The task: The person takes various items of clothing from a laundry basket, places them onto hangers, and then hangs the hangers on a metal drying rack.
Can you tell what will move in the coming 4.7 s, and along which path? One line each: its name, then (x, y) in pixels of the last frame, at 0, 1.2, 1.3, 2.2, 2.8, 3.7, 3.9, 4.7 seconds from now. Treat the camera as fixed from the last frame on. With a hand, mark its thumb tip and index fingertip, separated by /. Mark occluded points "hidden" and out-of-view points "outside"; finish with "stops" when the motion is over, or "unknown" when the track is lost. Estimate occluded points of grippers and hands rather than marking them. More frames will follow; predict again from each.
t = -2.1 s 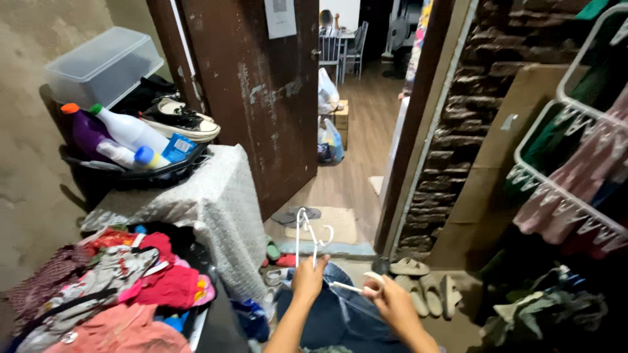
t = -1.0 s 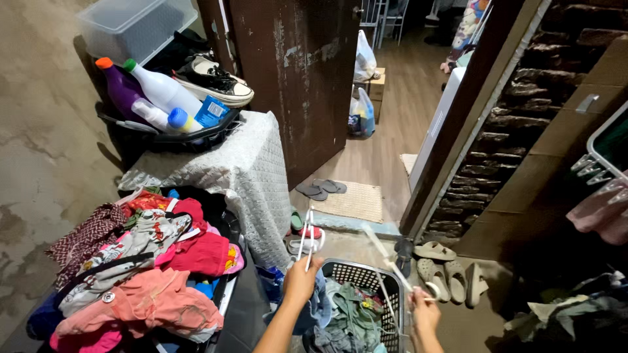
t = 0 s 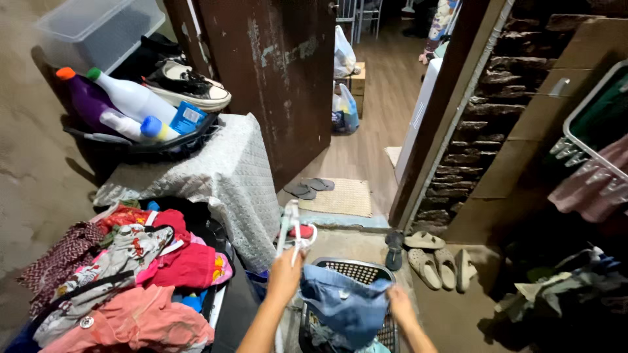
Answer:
blue denim top: (345, 306) (428, 316) (433, 316) (422, 318) (398, 310) (403, 303) (389, 307) (552, 277)
white plastic hanger: (291, 233) (355, 283) (352, 269) (370, 246) (403, 261) (411, 268) (401, 272) (584, 195)
left hand: (303, 254)/(302, 256) (353, 272)/(365, 286) (345, 259)/(355, 262) (380, 285)/(383, 280) (352, 254)/(365, 266) (388, 275)/(379, 271) (379, 277)/(368, 274) (566, 211)/(543, 197)
right hand: (382, 284)/(379, 287) (450, 263)/(452, 259) (435, 260)/(437, 256) (422, 268)/(428, 262) (468, 299)/(457, 276) (454, 297)/(447, 277) (466, 295)/(465, 285) outside

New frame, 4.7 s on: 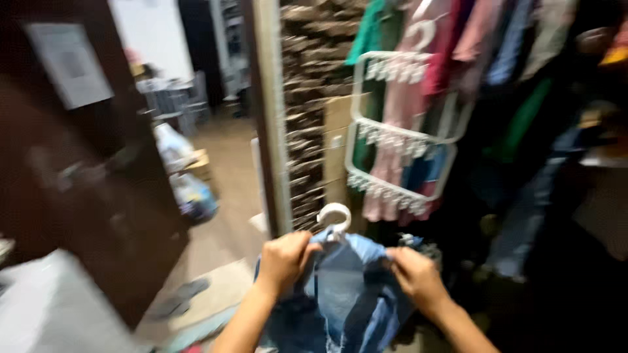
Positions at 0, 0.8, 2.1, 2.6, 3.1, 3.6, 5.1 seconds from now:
blue denim top: (343, 294) outside outside outside outside (599, 23) (563, 7)
white plastic hanger: (336, 227) outside outside outside outside outside outside
bunch of red, blue and pink shirts on hangers: (461, 39) (461, 39) (461, 39) (461, 39) (450, 24) outside (471, 6)
bunch of dark and patterned clothes on hangers: (525, 49) outside (546, 9) (518, 29) (480, 38) (512, 37) outside
left hand: (320, 246)/(309, 240) (583, 10)/outside outside outside outside outside (565, 17)/outside
right hand: (393, 265)/(388, 254) outside outside outside outside outside (566, 41)/(582, 12)

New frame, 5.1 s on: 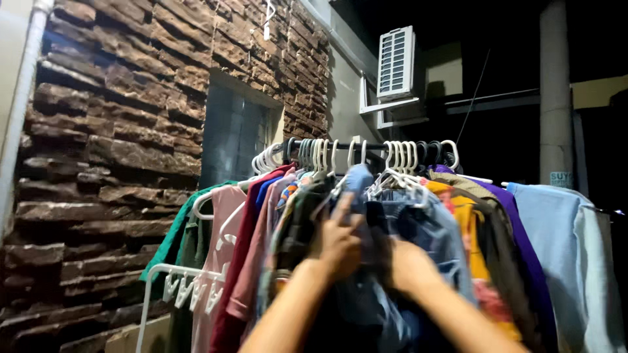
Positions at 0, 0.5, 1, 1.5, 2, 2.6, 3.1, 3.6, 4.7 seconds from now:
blue denim top: (361, 235) (363, 234) (348, 233) (356, 178) (371, 233) (371, 233) (371, 233) (371, 233) hidden
white plastic hanger: (363, 162) (363, 162) (363, 162) (344, 161) hidden hidden hidden hidden hidden
bunch of red, blue and pink shirts on hangers: (255, 240) (255, 240) (252, 218) (277, 210) (282, 246) (287, 213) (303, 220) (297, 241) hidden
bunch of dark and patterned clothes on hangers: (299, 235) (299, 235) (312, 263) (356, 253) (364, 263) (358, 252) (382, 251) (370, 261) hidden
left hand: (365, 248)/(368, 229) (370, 275)/(366, 257) (317, 209)/(310, 206) (321, 205)/(300, 180) (304, 193)/(297, 179) (305, 198)/(308, 186) (343, 198)/(343, 187) (314, 225)/(305, 195) unknown
right hand: (376, 269)/(380, 237) (394, 284)/(400, 276) (367, 189)/(368, 187) (383, 200)/(368, 181) (336, 196)/(339, 186) (336, 200)/(346, 198) (360, 195)/(365, 197) (327, 201)/(338, 194) unknown

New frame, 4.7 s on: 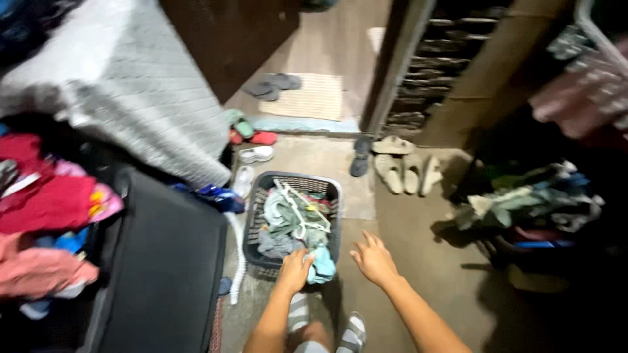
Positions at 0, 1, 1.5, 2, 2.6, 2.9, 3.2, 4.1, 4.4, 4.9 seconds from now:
white plastic hanger: (299, 208) (299, 208) (299, 208) (299, 208) (299, 208) (299, 208) (299, 208) (299, 208) (303, 204) (313, 201)
light turquoise garment: (321, 265) (321, 265) (337, 253) (332, 254) (333, 256) (329, 255) (327, 251) (333, 263) (337, 266) (340, 256)
thin grey hanger: hidden (311, 238) (308, 242) (323, 241) (342, 240) (345, 233) (343, 235) (350, 240) (351, 241) (356, 231)
left hand: (312, 256)/(307, 252) (287, 266)/(288, 266) (299, 253)/(295, 249) (313, 246)/(317, 248) (298, 244)/(298, 243) (297, 246)/(297, 245) (294, 239)/(292, 232) (294, 220)/(298, 212) (300, 218)/(300, 215) (318, 218)/(318, 211)
right hand: (351, 253)/(356, 244) (303, 265)/(313, 253) (311, 258)/(321, 255) (320, 263)/(322, 261) (342, 270)/(342, 261) (335, 274)/(338, 264) (333, 274)/(336, 266) (354, 266)/(357, 262) (351, 262)/(355, 258) (353, 257)/(357, 254)

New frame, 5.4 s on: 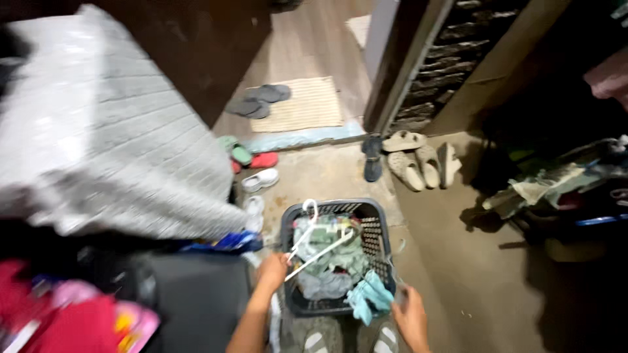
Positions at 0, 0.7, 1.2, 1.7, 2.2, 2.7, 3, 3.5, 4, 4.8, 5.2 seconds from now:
white plastic hanger: (314, 240) (324, 314) outside hidden hidden hidden hidden hidden hidden hidden hidden
left hand: (284, 256)/(287, 263) (281, 267)/(280, 276) outside unknown
right hand: (391, 304)/(402, 286) (384, 271)/(390, 250) outside unknown

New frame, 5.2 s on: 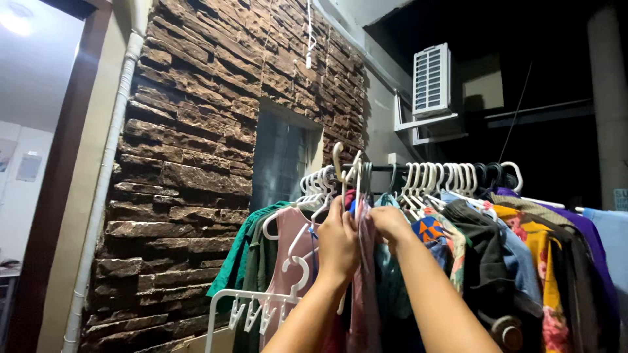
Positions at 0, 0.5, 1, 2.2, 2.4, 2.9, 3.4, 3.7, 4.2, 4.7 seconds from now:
white plastic hanger: (349, 191) (350, 195) (330, 290) hidden hidden hidden hidden hidden hidden hidden
lilac garment: (367, 275) (385, 261) (360, 339) hidden hidden hidden hidden hidden hidden hidden
left hand: (345, 209)/(350, 200) (344, 209)/(345, 195) outside/(318, 344) unknown
right hand: (366, 210)/(363, 219) (382, 196)/(372, 203) outside unknown

